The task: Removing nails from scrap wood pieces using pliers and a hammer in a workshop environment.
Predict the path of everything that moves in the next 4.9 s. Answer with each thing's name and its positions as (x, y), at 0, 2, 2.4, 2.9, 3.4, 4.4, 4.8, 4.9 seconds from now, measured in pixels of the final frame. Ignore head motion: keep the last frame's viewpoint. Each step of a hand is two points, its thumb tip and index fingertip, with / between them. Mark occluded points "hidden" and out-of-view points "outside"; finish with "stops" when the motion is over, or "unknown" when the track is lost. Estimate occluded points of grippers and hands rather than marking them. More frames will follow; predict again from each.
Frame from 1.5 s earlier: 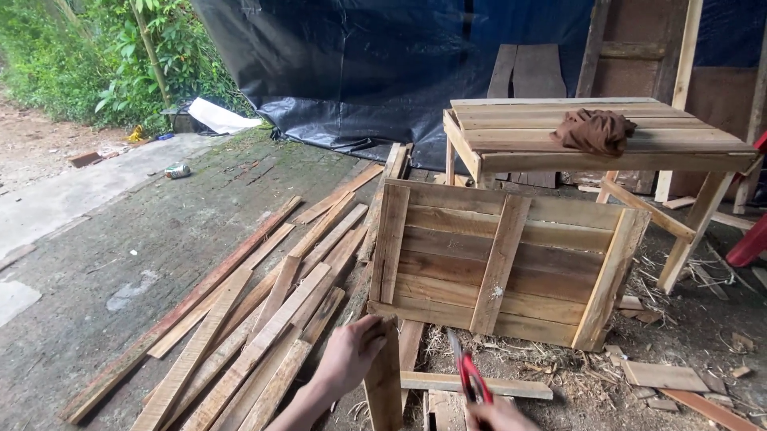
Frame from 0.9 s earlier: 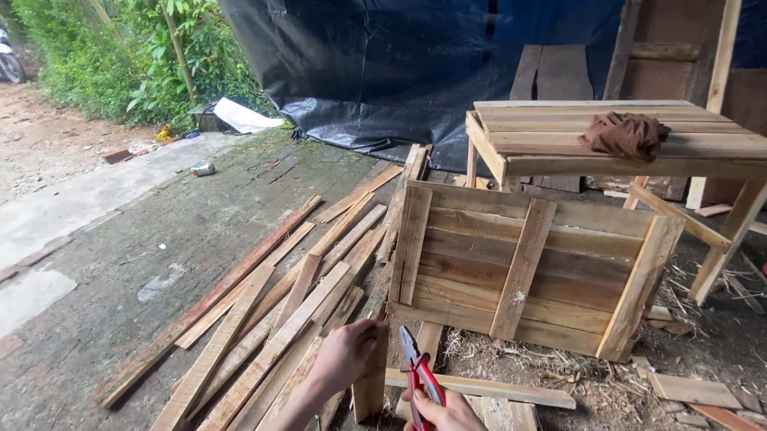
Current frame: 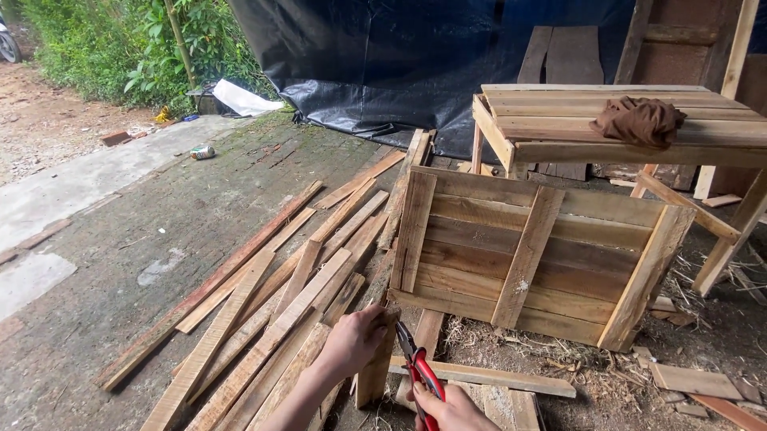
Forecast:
red-handled pliers: (417, 365) (425, 381) (428, 380) (434, 389) (434, 389) (477, 408) (502, 367) (513, 354)
short wide scrap plank with nails: (375, 362) (375, 373) (376, 374) (381, 377) (382, 380) (413, 408) (398, 387) (421, 372)
left hand: (380, 330)/(383, 326) (378, 355)/(385, 350) (380, 356)/(384, 351) (390, 364)/(387, 356) (387, 361)/(391, 361) (428, 363)/(417, 384) (427, 343)/(411, 356) (450, 356)/(428, 364)
right hand: (413, 385)/(406, 401) (418, 405)/(423, 416) (431, 396)/(418, 403) (427, 407)/(428, 427) (433, 412)/(445, 409) (464, 419)/(456, 422) (490, 377)/(475, 377) (497, 352)/(478, 358)

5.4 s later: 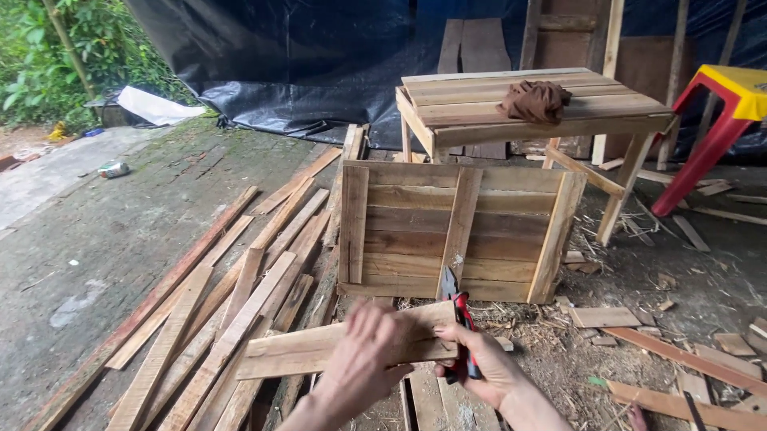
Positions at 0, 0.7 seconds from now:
red-handled pliers: (459, 314) (467, 360)
short wide scrap plank with nails: (345, 342) (280, 378)
left hand: (395, 363)/(404, 320) (357, 376)/(365, 311)
right hand: (438, 334)/(435, 333) (474, 394)/(478, 353)

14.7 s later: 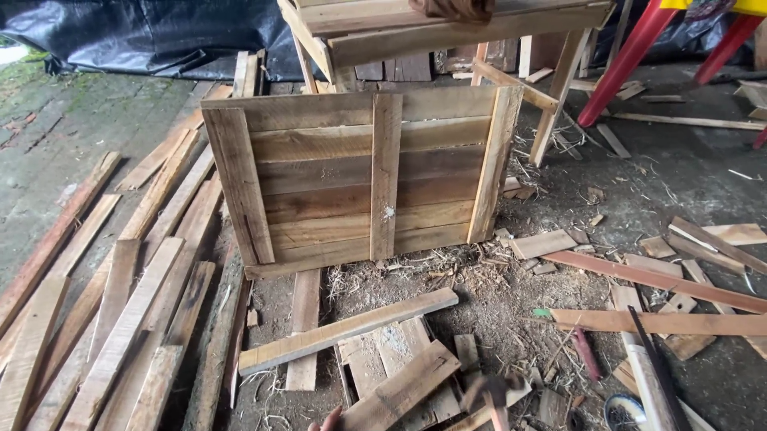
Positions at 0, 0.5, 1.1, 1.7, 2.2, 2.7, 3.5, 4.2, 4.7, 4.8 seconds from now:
red-handled pliers: hidden hidden hidden outside outside (528, 370) (309, 386) (308, 396) (299, 399) (298, 399)
short wide scrap plank with nails: hidden hidden (372, 404) (346, 337) (360, 337) (303, 307) (229, 405) outside (209, 425) (208, 426)

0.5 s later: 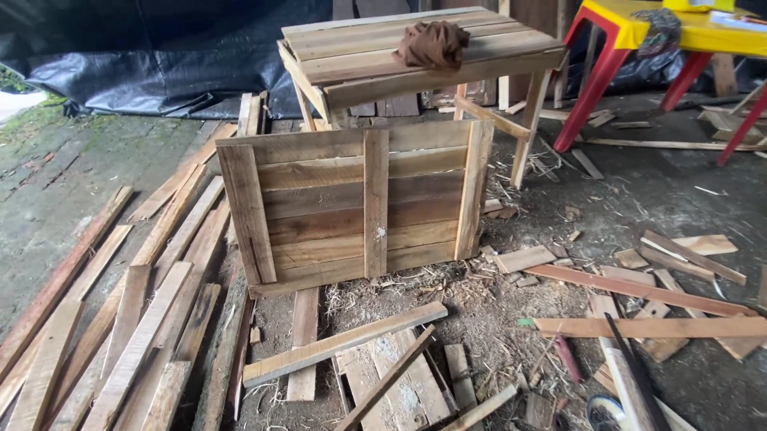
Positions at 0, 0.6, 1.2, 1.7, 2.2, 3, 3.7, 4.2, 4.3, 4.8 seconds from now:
red-handled pliers: hidden hidden outside outside (495, 356) (308, 376) (307, 386) (299, 387) stops
short wide scrap plank with nails: hidden (361, 387) (341, 342) (353, 341) (302, 307) (237, 404) outside (219, 421) (218, 421) (212, 422)

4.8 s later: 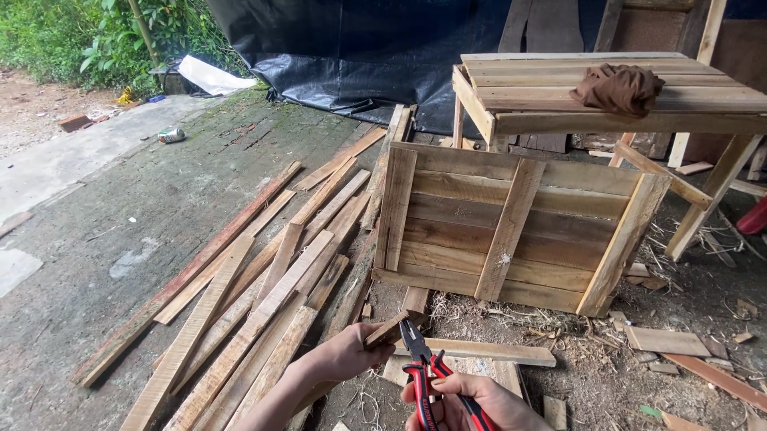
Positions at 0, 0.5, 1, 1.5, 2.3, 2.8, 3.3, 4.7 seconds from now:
red-handled pliers: (425, 366) (430, 362) (427, 361) (427, 351) (428, 362) (431, 358) (433, 354) (443, 344)
short wide scrap plank with nails: (345, 366) (344, 366) (336, 362) (320, 363) (309, 361) (309, 361) (313, 357) (310, 350)
left hand: (392, 352)/(384, 355) (400, 341)/(391, 348) (396, 336)/(394, 340) (392, 331)/(398, 307) (390, 325)/(394, 302) (389, 323)/(395, 295) (389, 320)/(394, 295) (389, 312)/(394, 279)
right hand: (432, 386)/(406, 400) (433, 385)/(421, 393) (423, 384)/(418, 392) (426, 382)/(423, 391) (428, 383)/(416, 395) (435, 377)/(423, 388) (438, 388)/(427, 389) (439, 374)/(434, 366)

